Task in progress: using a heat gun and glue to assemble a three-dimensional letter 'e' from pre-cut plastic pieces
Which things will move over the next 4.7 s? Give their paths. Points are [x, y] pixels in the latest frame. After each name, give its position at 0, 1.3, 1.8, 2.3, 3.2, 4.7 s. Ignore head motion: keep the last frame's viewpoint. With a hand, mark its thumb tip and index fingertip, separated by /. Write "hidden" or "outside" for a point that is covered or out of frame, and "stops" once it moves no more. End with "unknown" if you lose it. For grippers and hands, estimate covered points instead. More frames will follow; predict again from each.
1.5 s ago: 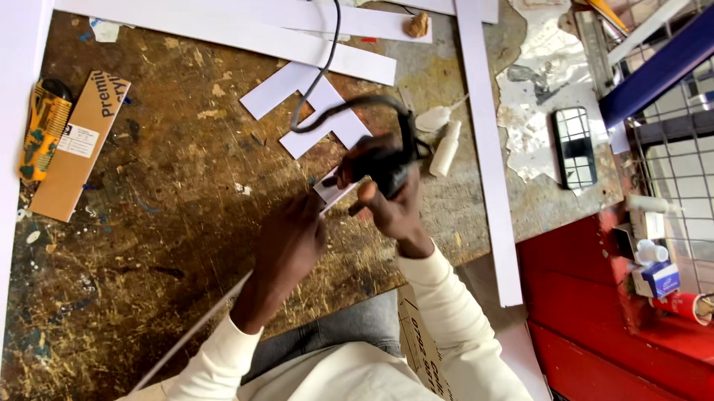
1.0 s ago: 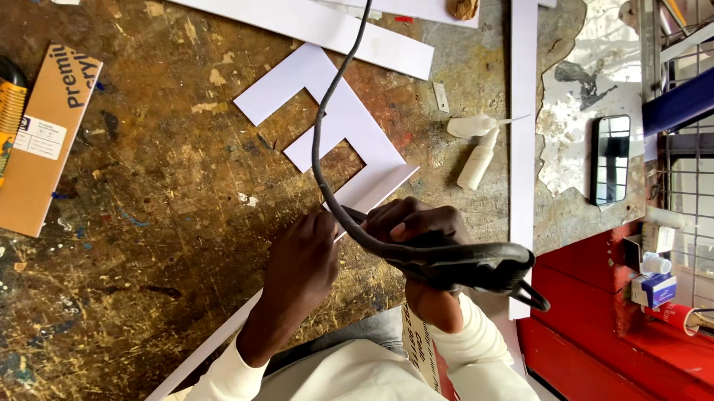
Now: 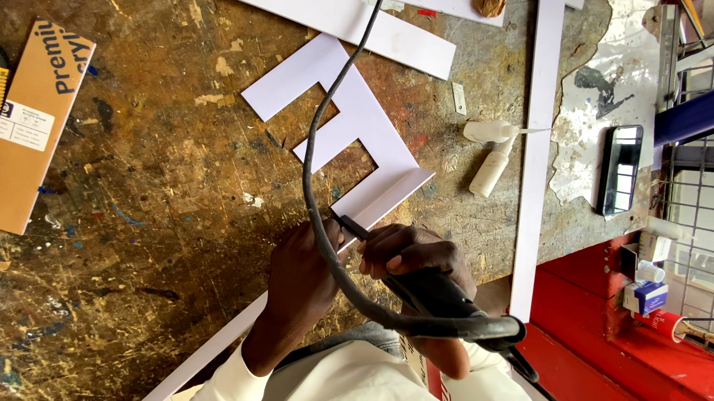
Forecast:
black corded heating tongs: [435, 299] [416, 327] [422, 355] [367, 227] outside [399, 354]
white plastic letter E: [346, 120] [346, 120] [346, 120] [346, 120] [392, 190] [393, 182]
long bendable white plastic strip: [257, 309] [254, 306] [241, 320] [242, 334] outside outside
left hand: [339, 246]/[330, 253] [343, 231]/[343, 210] [352, 235]/[348, 208] [357, 242]/[351, 216] [364, 265]/[352, 266] [373, 274]/[351, 260]
right hand: [451, 330]/[400, 270] [429, 396]/[396, 289] outside/[388, 283] [399, 237]/[395, 221] outside [414, 383]/[382, 334]

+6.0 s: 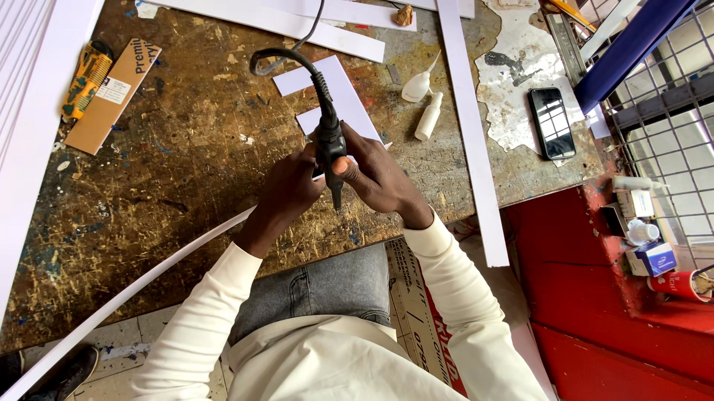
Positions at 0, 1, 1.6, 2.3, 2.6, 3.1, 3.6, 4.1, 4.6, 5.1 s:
left hand: [327, 177]/[318, 163] [326, 179]/[318, 173] [326, 178]/[316, 173] [327, 179]/[321, 170] [326, 178]/[321, 166] [325, 178]/[319, 166] [326, 178]/[321, 169] [325, 177]/[320, 170] [327, 180]/[321, 163] [327, 180]/[325, 148]

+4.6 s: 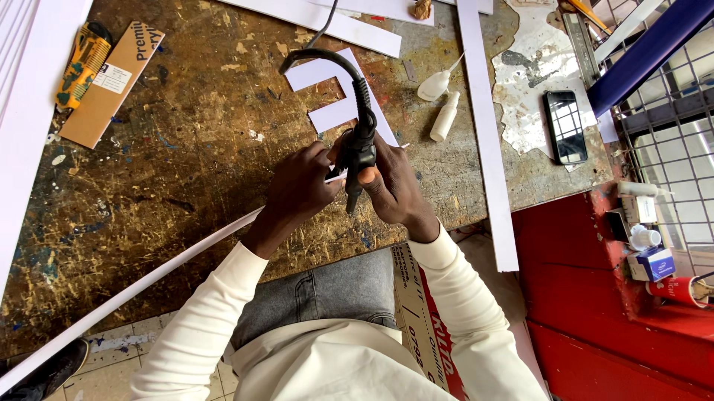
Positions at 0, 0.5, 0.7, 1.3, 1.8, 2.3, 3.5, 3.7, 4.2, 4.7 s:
black corded heating tongs: [358, 153] [359, 153] [360, 155] [360, 150] [378, 154] [384, 159] stops
long bendable white plastic strip: [252, 216] [256, 216] [258, 217] [258, 216] [270, 219] [254, 237] [275, 227] [278, 227] [278, 221] [281, 226]
left hand: [342, 182]/[335, 164] [341, 182]/[341, 149] [342, 181]/[343, 145] [341, 178]/[345, 149] [351, 185]/[353, 146] [347, 193]/[358, 155] [353, 190]/[344, 151] [349, 190]/[348, 144] [350, 186]/[352, 144] [350, 188]/[354, 134]
right hand: [360, 169]/[335, 122] [366, 169]/[342, 128] [367, 172]/[342, 130] [366, 165]/[342, 131] [382, 169]/[352, 145] [387, 178]/[361, 161] [386, 178]/[360, 154] [388, 179]/[362, 148] [389, 178]/[362, 146] [389, 172]/[363, 146]

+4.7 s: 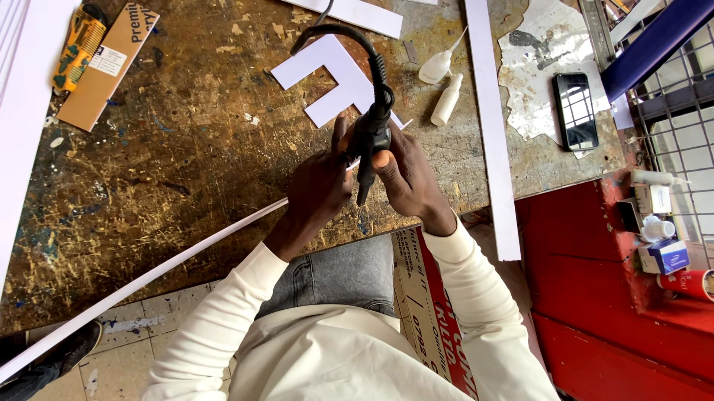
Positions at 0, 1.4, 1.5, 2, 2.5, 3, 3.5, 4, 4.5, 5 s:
black corded heating tongs: [371, 137] [373, 151] [374, 150] [376, 148] [376, 145] [377, 146] [377, 145] [377, 147] [378, 146] [388, 146]
white plastic letter E: [347, 90] [341, 98] [342, 96] [342, 96] [342, 96] [342, 96] [341, 97] [341, 99] [342, 101] [336, 105]
long bendable white plastic strip: [270, 208] [267, 211] [268, 211] [270, 210] [271, 210] [269, 208] [269, 209] [272, 209] [271, 211] [231, 245]
left hand: [345, 171]/[347, 116] [352, 180]/[347, 171] [351, 180]/[345, 166] [350, 177]/[350, 133] [351, 175]/[354, 129] [355, 178]/[355, 132] [358, 178]/[355, 118] [361, 175]/[359, 120] [362, 176]/[358, 113] [319, 202]/[333, 185]
right hand: [376, 150]/[352, 125] [371, 168]/[343, 152] [371, 165]/[346, 152] [381, 163]/[360, 152] [378, 163]/[359, 148] [380, 165]/[355, 154] [380, 164]/[362, 158] [372, 167]/[357, 156] [384, 163]/[363, 144] [404, 160]/[363, 145]

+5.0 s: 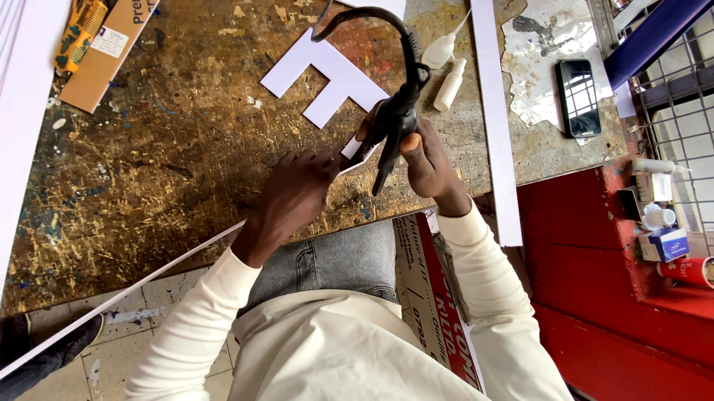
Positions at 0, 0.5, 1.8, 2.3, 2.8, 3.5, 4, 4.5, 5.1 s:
black corded heating tongs: [393, 120] [397, 120] [489, 17] [504, 28] stops
white plastic letter E: [340, 85] [346, 86] [350, 77] [365, 79] [354, 95] [353, 93] [337, 114] [296, 95] [287, 87]
long bendable white plastic strip: [234, 228] [249, 203] [249, 220] [269, 206] [313, 169] [317, 163] [401, 98] [300, 177] [302, 166]
left hand: [322, 186]/[335, 170] [317, 182]/[341, 164] [370, 159]/[384, 143] [373, 156]/[394, 144] [376, 155]/[396, 139] [383, 151]/[399, 136] [390, 155]/[403, 132] [354, 115]/[351, 112] [348, 111]/[344, 92]
right hand: [409, 133]/[367, 121] [401, 125]/[362, 112] outside [430, 118]/[421, 106] [426, 143]/[435, 108] [420, 143]/[427, 122] [417, 131]/[415, 117] [370, 94]/[368, 86] [356, 122]/[359, 92]

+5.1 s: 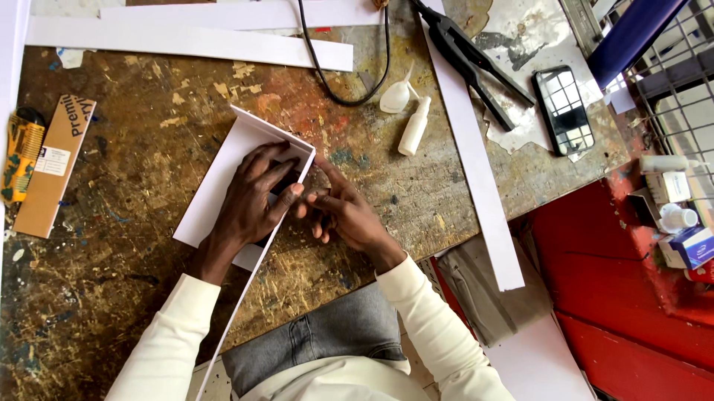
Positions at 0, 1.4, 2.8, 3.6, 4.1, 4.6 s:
white plastic letter E: [231, 176] [228, 172] [227, 173] [224, 177] [219, 180] [216, 177]
long bendable white plastic strip: [262, 256] [260, 258] [259, 265] [258, 264] [252, 264] [245, 261]
round glue bottle with thin nozzle: [395, 97] [395, 97] [395, 97] [363, 97] [301, 112] [284, 119]
left hand: [301, 188]/[296, 162] [297, 182]/[298, 167] [299, 183]/[292, 177] stops
right hand: [312, 198]/[314, 157] [292, 228]/[305, 173] [310, 222]/[308, 181] [342, 102]/[362, 58] [263, 120]/[283, 96] [248, 123]/[263, 108]

